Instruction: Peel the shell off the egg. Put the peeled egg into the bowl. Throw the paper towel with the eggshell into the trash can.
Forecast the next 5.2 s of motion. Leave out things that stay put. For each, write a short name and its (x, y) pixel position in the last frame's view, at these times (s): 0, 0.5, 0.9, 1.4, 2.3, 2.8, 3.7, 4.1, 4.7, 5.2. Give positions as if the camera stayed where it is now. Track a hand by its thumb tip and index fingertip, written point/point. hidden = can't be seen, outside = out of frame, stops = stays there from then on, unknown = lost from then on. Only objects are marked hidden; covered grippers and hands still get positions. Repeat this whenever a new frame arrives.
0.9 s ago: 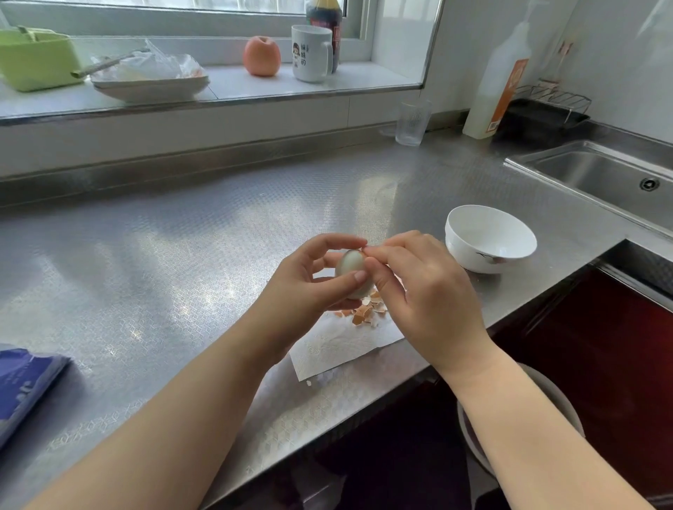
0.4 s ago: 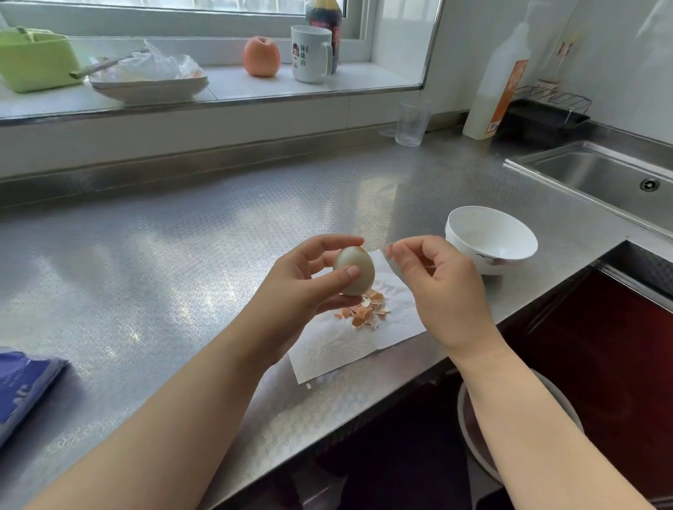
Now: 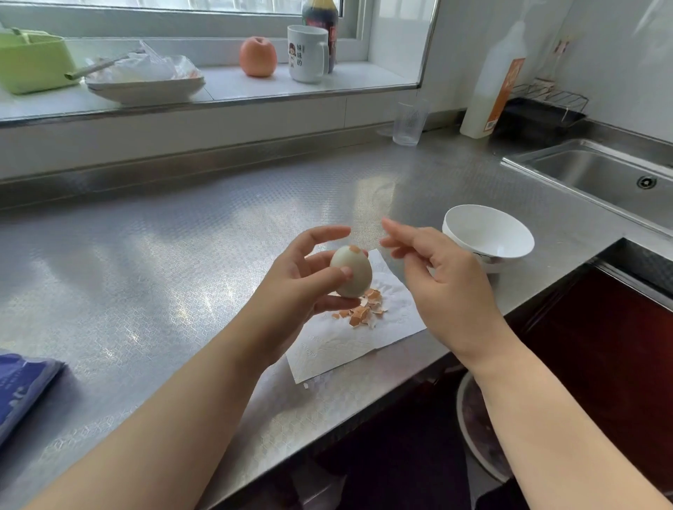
boiled egg: (351, 270) (353, 278) (350, 271) (344, 265) (338, 254) (346, 258) (477, 232) (475, 234) stops
left hand: (349, 272)/(353, 235) (349, 283)/(354, 260) (346, 288)/(348, 241) (346, 282)/(344, 238) (330, 266)/(333, 234) (342, 256)/(338, 242) (334, 256)/(337, 259) (314, 251)/(316, 253) (285, 282)/(277, 287) (262, 285)/(311, 278)
right hand: (405, 256)/(382, 220) (364, 253)/(361, 255) (385, 255)/(374, 241) (356, 266)/(353, 244) (369, 275)/(363, 264) (333, 292)/(355, 236) (471, 233)/(490, 225) (433, 214)/(440, 212) (407, 294)/(418, 302) (423, 313)/(382, 286)

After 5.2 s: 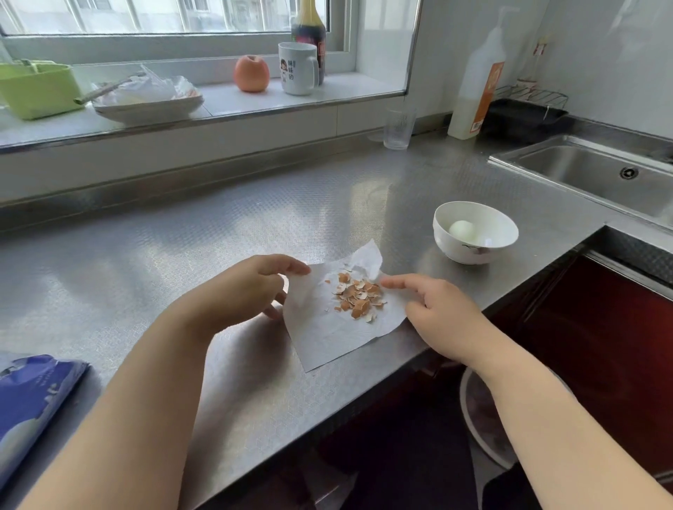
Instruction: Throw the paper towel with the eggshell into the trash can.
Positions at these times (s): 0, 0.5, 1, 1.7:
white paper towel with eggshell pieces: (345, 304) (352, 305) (460, 322) outside
left hand: (267, 284)/(312, 275) (327, 289)/(314, 294) (431, 299)/(431, 294) (627, 344)/(632, 356)
right hand: (417, 302)/(378, 279) (368, 310)/(375, 302) (439, 302)/(432, 279) (608, 347)/(619, 358)

